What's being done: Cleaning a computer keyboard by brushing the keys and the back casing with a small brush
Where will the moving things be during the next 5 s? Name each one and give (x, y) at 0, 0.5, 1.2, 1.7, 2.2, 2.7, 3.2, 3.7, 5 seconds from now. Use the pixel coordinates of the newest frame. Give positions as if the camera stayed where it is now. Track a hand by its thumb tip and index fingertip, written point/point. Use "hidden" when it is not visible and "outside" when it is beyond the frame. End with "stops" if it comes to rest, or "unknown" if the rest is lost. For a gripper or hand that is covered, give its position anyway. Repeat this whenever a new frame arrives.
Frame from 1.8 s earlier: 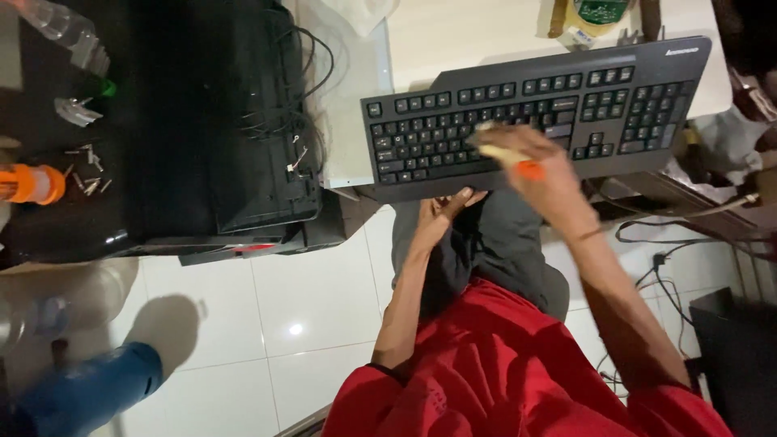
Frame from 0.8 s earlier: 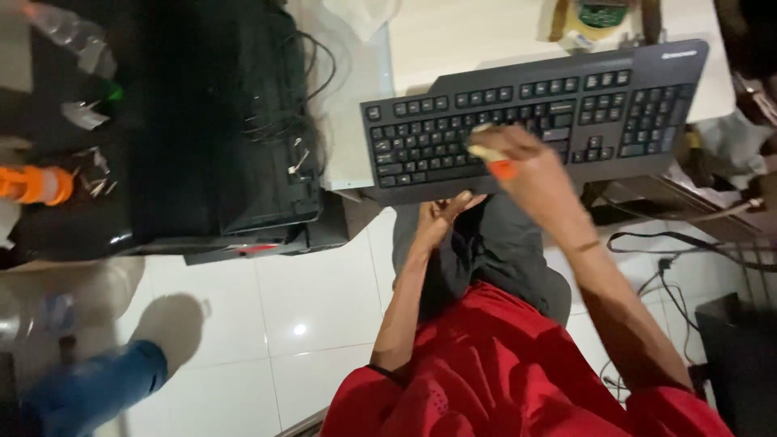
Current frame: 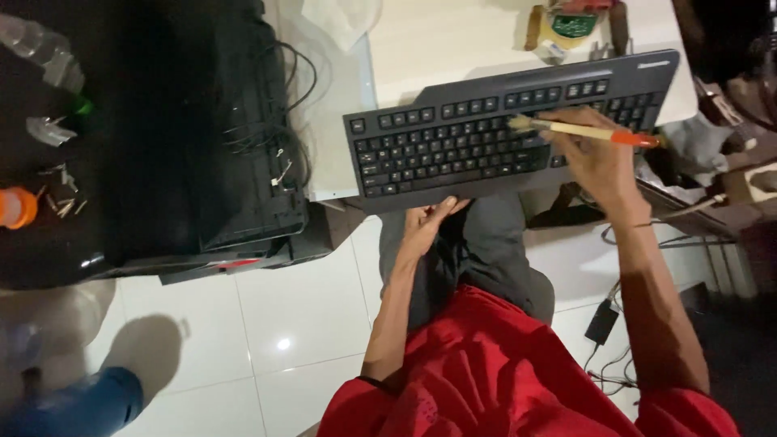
black Lenovo keyboard: (510, 137) (507, 138) (509, 137) (506, 128) (499, 138) (510, 135) (517, 137) (491, 133) (480, 136)
wooden paintbrush with orange tip: (580, 130) (455, 161) (557, 142) (373, 158) (582, 107) (384, 140) (537, 114) (430, 134) (642, 101)
left hand: (452, 202)/(454, 202) (446, 208)/(443, 201) (449, 202)/(444, 186) (446, 195)/(447, 205) (447, 203)/(440, 185) (451, 205)/(436, 178) (458, 204)/(461, 200) (436, 200)/(439, 201) (432, 204)/(427, 191)
right hand: (547, 137)/(543, 121) (452, 160)/(440, 148) (542, 140)/(531, 127) (368, 164)/(362, 151) (555, 120)/(555, 107) (392, 147)/(384, 143) (531, 128)/(525, 120) (407, 161)/(405, 140) (609, 112)/(614, 105)

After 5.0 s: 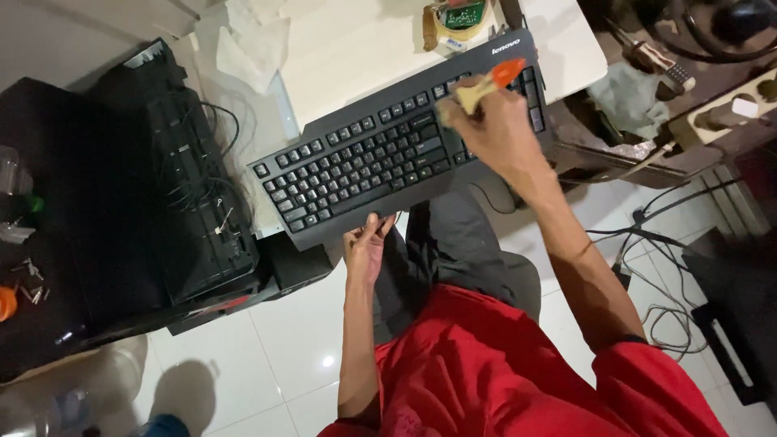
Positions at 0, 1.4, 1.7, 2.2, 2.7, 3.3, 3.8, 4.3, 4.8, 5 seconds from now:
black Lenovo keyboard: (401, 146) (421, 139) (424, 133) (400, 139) (419, 139) (426, 133) (414, 133) (413, 131) (408, 137) (421, 130)
wooden paintbrush with orange tip: (478, 91) (269, 221) (290, 189) (378, 192) (292, 219) (334, 220) (299, 231) (306, 222) (281, 226) (317, 219)
left hand: (373, 221)/(366, 209) (380, 224)/(379, 236) (389, 222)/(389, 233) (369, 212)/(369, 239) (385, 232)/(383, 242) (389, 226)/(384, 225) (382, 224)/(385, 231) (380, 221)/(386, 230) (381, 212)/(376, 216) (389, 209)/(379, 196)
right hand: (453, 109)/(457, 101) (267, 234)/(271, 227) (271, 220)/(268, 205) (376, 196)/(355, 188) (278, 242)/(265, 228) (311, 249)/(307, 235) (296, 232)/(286, 221) (302, 228)/(287, 221) (277, 234)/(292, 223) (334, 219)/(321, 213)

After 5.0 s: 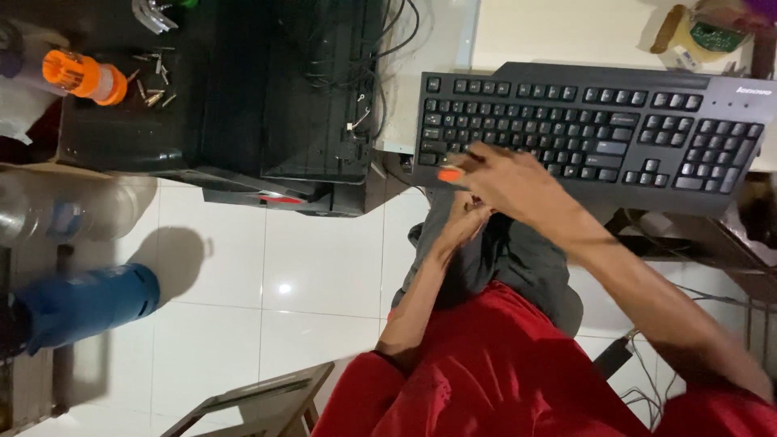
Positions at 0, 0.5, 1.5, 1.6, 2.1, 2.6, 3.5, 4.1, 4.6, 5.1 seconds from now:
black Lenovo keyboard: (588, 136) (587, 138) (585, 136) (581, 136) (589, 141) (600, 149) (573, 139) (570, 145) (570, 144) (567, 131)
wooden paintbrush with orange tip: (450, 174) (472, 188) (487, 175) (529, 179) (420, 171) (470, 192) (414, 193) outside outside outside
left hand: (502, 196)/(493, 176) (497, 206)/(502, 199) (497, 198)/(494, 185) (503, 192)/(486, 178) (484, 212)/(483, 222) (475, 203)/(478, 224) (463, 201)/(464, 197) (503, 198)/(503, 179) (492, 197)/(491, 185) (447, 188)/(445, 173)
right hand: (470, 183)/(458, 169) (480, 179)/(480, 177) (506, 188)/(500, 173) (549, 192)/(543, 179) (412, 178)/(408, 169) (472, 183)/(466, 172) (462, 197)/(492, 184) (750, 222)/(749, 229) (770, 253)/(763, 244) (767, 226)/(765, 221)

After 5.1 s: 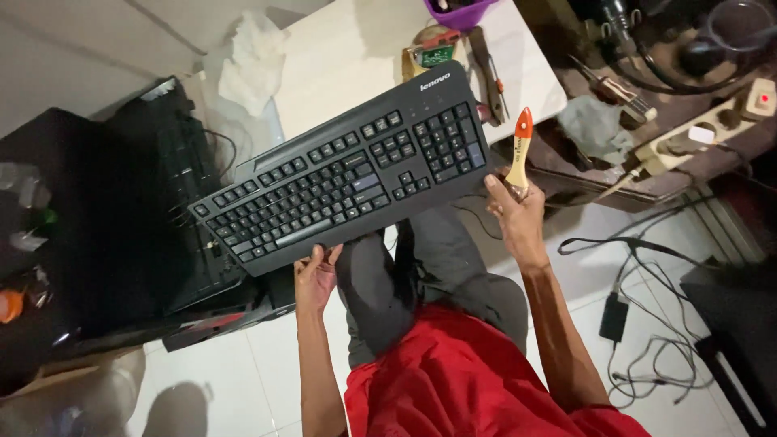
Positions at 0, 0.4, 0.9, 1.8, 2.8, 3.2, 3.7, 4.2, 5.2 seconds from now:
black Lenovo keyboard: (346, 175) (348, 176) (349, 174) (336, 192) (334, 187) (336, 187) (329, 193) (327, 191) (336, 205)
wooden paintbrush with orange tip: (520, 158) (525, 166) (516, 164) (467, 183) (494, 175) (492, 173) (508, 147) (498, 149) (470, 145)
left hand: (316, 253)/(305, 242) (315, 251)/(303, 236) (318, 248)/(305, 234) (317, 270)/(303, 258) (314, 266)/(304, 258) (315, 265)/(305, 256) (312, 264)/(303, 253) (310, 261)/(307, 254) (318, 265)/(300, 247)
right hand: (488, 179)/(493, 174) (495, 186)/(500, 179) (488, 182)/(493, 172) (429, 186)/(441, 177) (458, 173)/(465, 165) (444, 170)/(451, 163) (481, 140)/(478, 122) (476, 162)/(472, 142) (457, 168)/(473, 173)

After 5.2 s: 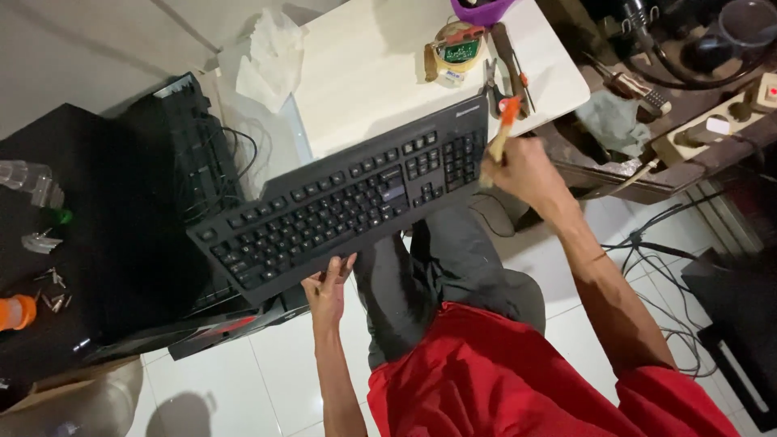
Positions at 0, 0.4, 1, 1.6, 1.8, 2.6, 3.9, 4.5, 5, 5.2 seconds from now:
black Lenovo keyboard: (350, 203) (331, 187) (340, 194) (337, 193) (335, 193) (334, 194) (332, 196) (299, 197) (303, 189) (303, 188)
wooden paintbrush with orange tip: (499, 140) (538, 134) (532, 120) (519, 160) (522, 157) (487, 151) (548, 80) (564, 88) stops
thin screwdriver with orange band: (523, 79) (523, 79) (523, 79) (523, 79) (523, 79) (523, 79) (523, 79) (526, 83) (535, 82) (509, 93)
left hand: (334, 265)/(314, 247) (321, 261)/(309, 253) (328, 267)/(316, 256) (327, 267)/(315, 255) (325, 267)/(315, 255) (325, 263)/(310, 253) (320, 265)/(309, 265) (301, 270)/(294, 272) (301, 267)/(288, 262) (302, 267)/(288, 261)
right hand: (486, 163)/(501, 168) (506, 140)/(506, 146) (517, 137)/(519, 143) (487, 159)/(494, 152) (499, 160)/(492, 163) (485, 158)/(497, 169) (557, 86)/(563, 63) (528, 87)/(531, 77) (532, 87)/(538, 80) (540, 79)/(537, 67)

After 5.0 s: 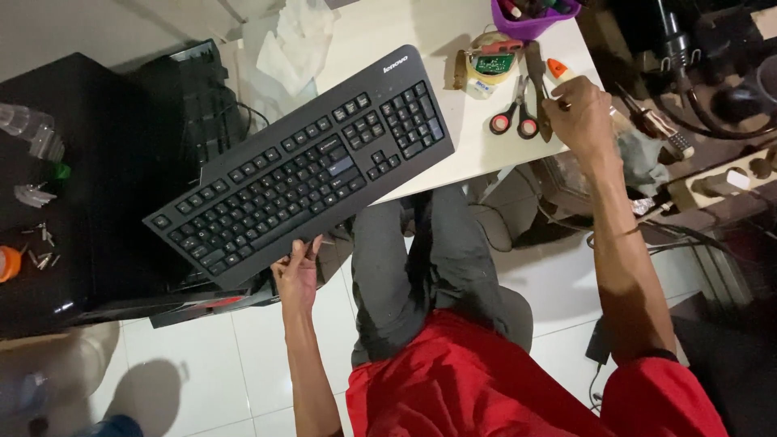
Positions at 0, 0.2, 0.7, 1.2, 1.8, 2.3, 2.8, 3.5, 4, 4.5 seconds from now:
thin screwdriver with orange band: (550, 97) (524, 104) (454, 121) (464, 106) (485, 132) (516, 118) (504, 122) stops
left hand: (297, 249)/(284, 241) (297, 248)/(285, 240) (300, 249)/(288, 236) (298, 242)/(285, 230) (300, 237)/(284, 224) (293, 245)/(279, 232) (288, 247)/(276, 251) (291, 242)/(277, 228) (286, 247)/(282, 255) (277, 246)/(274, 259)
right hand: (546, 102)/(553, 97) (555, 94)/(553, 83) (433, 142)/(450, 123) (452, 116)/(462, 120) (473, 130)/(463, 123) (514, 96)/(515, 99) (551, 194)/(561, 188) unknown

